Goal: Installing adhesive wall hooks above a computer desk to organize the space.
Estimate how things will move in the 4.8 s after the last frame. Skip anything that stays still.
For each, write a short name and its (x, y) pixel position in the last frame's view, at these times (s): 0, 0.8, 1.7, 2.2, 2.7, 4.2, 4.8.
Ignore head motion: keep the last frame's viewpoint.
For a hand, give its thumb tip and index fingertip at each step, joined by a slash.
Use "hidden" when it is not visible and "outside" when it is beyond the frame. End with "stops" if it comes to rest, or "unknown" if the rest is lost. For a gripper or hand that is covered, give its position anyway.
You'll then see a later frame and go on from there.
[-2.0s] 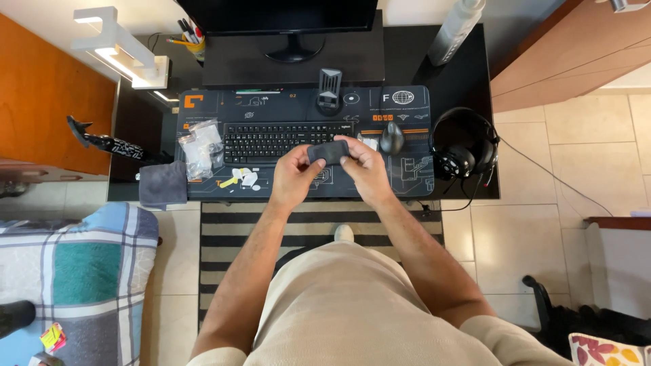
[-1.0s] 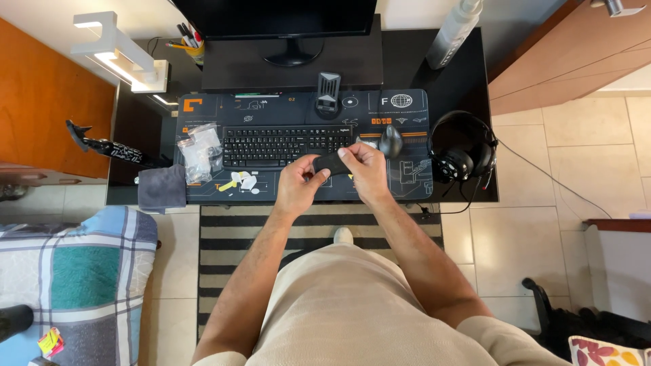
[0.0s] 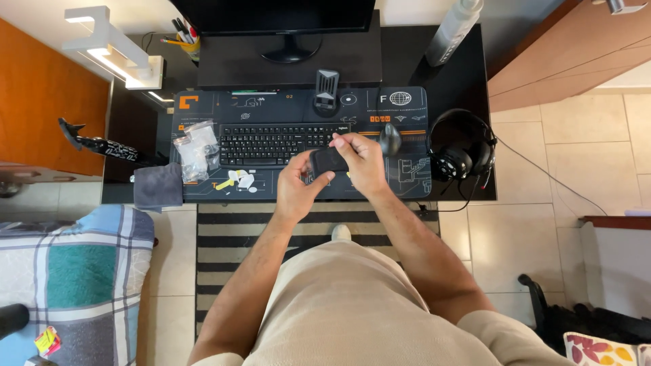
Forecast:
black curved adhesive wall hook: (328, 161) (305, 158) (300, 161) (300, 162) (303, 158) (308, 141) (314, 152)
clear adhesive backing film: hidden (315, 132) (309, 132) (314, 134) hidden (390, 132) hidden
left hand: (329, 173)/(318, 153) (316, 161)/(307, 141) (312, 162)/(301, 145) (313, 165)/(302, 146) (317, 166)/(305, 139) (307, 153)/(299, 134) (313, 164)/(309, 148)
right hand: (337, 137)/(330, 142) (318, 156)/(317, 153) (316, 152)/(311, 155) (314, 158)/(317, 156) (316, 151)/(319, 156) (387, 145)/(388, 146) (398, 186)/(396, 183)

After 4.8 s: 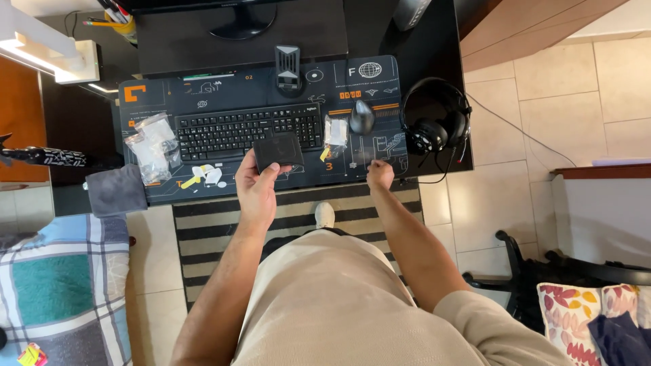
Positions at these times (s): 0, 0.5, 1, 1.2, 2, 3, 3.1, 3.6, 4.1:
black curved adhesive wall hook: (278, 151) (277, 158) (194, 176) (142, 184) outside outside outside outside outside
left hand: (278, 164)/(271, 147) (280, 171)/(269, 151) (199, 193)/(185, 175) (147, 200)/(142, 180) outside outside outside outside outside
right hand: (376, 165)/(373, 162) (318, 164)/(318, 151) (212, 198)/(209, 181) (158, 204)/(164, 187) (11, 201)/outside outside outside outside outside

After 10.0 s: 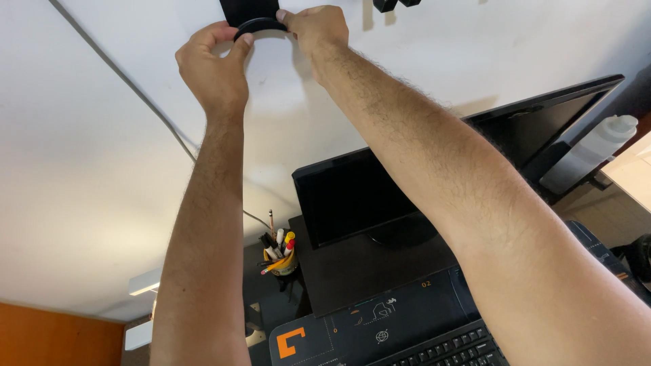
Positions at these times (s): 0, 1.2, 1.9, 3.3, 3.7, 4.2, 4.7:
black curved adhesive wall hook: (252, 15) (254, 13) (251, 13) (263, 29) (264, 26) (261, 17) (266, 21)
left hand: (244, 38)/(239, 33) (238, 25)/(224, 40) (241, 27)/(218, 36) (248, 42)/(218, 30) (246, 34)/(219, 26) (246, 30)/(215, 49) (248, 12)/(219, 0)
right hand: (278, 12)/(292, 32) (280, 14)/(293, 38) (257, 19)/(295, 22) (265, 24)/(290, 19) (279, 15)/(297, 21) (263, 19)/(306, 26) (268, 9)/(302, 24)

